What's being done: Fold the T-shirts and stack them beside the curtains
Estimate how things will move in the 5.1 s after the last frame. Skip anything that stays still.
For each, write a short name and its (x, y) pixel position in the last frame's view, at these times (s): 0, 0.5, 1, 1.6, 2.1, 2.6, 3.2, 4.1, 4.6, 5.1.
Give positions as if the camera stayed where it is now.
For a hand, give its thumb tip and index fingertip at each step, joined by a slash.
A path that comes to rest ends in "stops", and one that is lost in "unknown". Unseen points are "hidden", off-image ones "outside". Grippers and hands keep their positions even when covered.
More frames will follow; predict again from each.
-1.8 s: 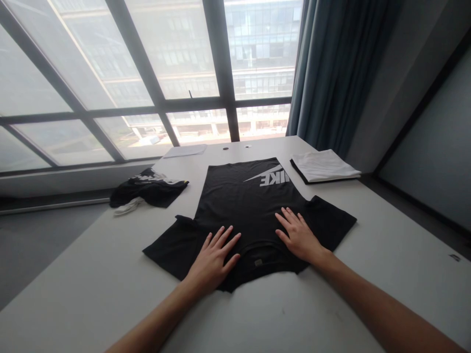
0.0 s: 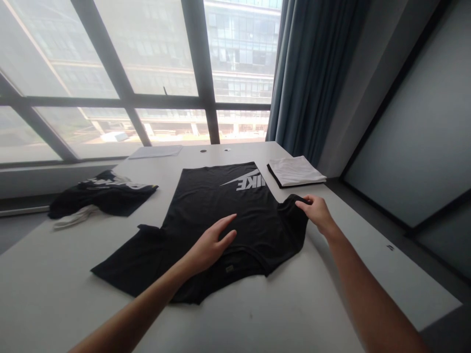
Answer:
left hand: (236, 231)/(238, 214) (269, 193)/(276, 203) (266, 205)/(265, 195) (275, 216)/(276, 207) (276, 219)/(277, 205) (282, 223)/(284, 223) (278, 240)/(281, 243) (276, 222)/(277, 209) (267, 210)/(268, 201) (271, 218)/(271, 206)
right hand: (296, 202)/(299, 204) (276, 210)/(276, 207) (292, 204)/(286, 202) (285, 207)/(278, 198) (278, 209)/(272, 202) (278, 210)/(272, 203) (276, 211)/(273, 203) (281, 208)/(275, 198) (274, 214)/(272, 203) (279, 210)/(277, 202)

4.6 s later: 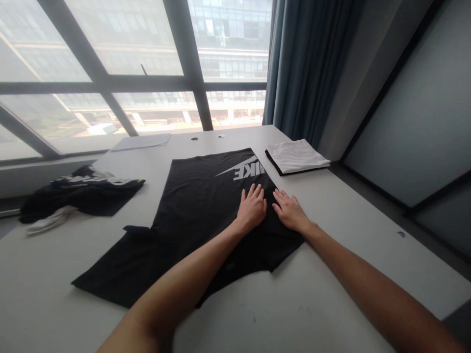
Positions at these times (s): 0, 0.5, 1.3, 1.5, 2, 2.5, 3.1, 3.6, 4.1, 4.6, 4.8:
left hand: (266, 200)/(267, 190) (272, 208)/(271, 195) unknown

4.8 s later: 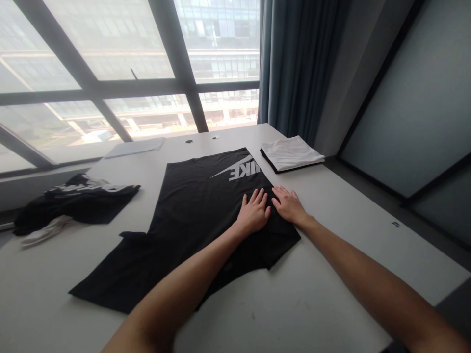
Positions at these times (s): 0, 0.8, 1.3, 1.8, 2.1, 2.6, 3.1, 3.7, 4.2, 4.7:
black Nike T-shirt: (215, 212) (216, 212) (215, 213) (217, 213) (216, 216) (216, 216) (216, 216) (218, 216) (219, 217) (226, 215)
left hand: (270, 207)/(269, 193) (271, 209)/(268, 194) (271, 210)/(268, 194) (263, 198)/(264, 188) (255, 188)/(256, 181) (200, 191)/(203, 185) (106, 262)/(97, 256) (93, 281)/(81, 291) (78, 265)/(80, 267) (142, 268)/(155, 252)
right hand: (274, 199)/(271, 189) (274, 197)/(270, 188) (274, 200)/(267, 191) (274, 197)/(268, 187) (276, 193)/(270, 185) (276, 193)/(270, 188) (234, 217)/(228, 213) (171, 246)/(162, 244) (156, 281)/(146, 271) (176, 219)/(174, 223)

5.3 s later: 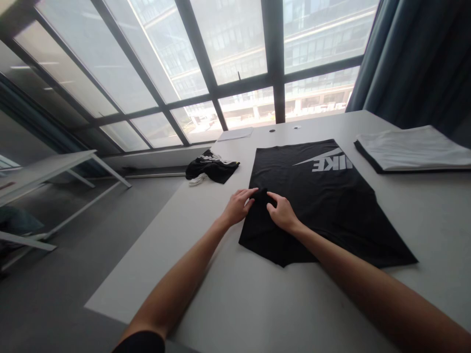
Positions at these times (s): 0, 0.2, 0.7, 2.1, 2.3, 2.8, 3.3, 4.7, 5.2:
left hand: (252, 200)/(258, 191) (248, 196)/(252, 188) (262, 209)/(266, 198) (257, 202)/(262, 191) (261, 208)/(264, 196) (248, 198)/(256, 190) (275, 221)/(279, 204) (266, 211)/(267, 196) (267, 212)/(267, 197)
right hand: (269, 204)/(265, 192) (268, 207)/(260, 200) (266, 213)/(262, 212) (266, 211)/(263, 209) (268, 209)/(263, 204) (255, 219)/(251, 225) (289, 194)/(282, 184) (273, 208)/(267, 199) (274, 209)/(268, 200)

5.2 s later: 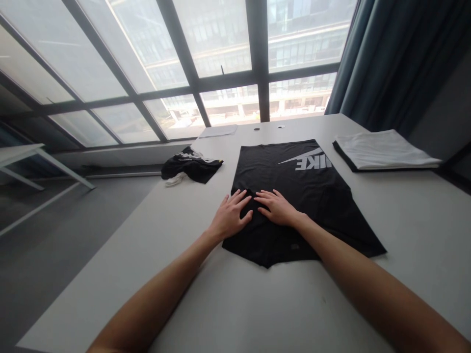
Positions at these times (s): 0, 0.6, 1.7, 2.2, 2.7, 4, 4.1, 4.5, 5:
right hand: (259, 209)/(253, 200) (259, 210)/(252, 201) (259, 210)/(253, 200) (258, 209)/(253, 200) (277, 183)/(274, 171) (327, 202)/(326, 190) stops

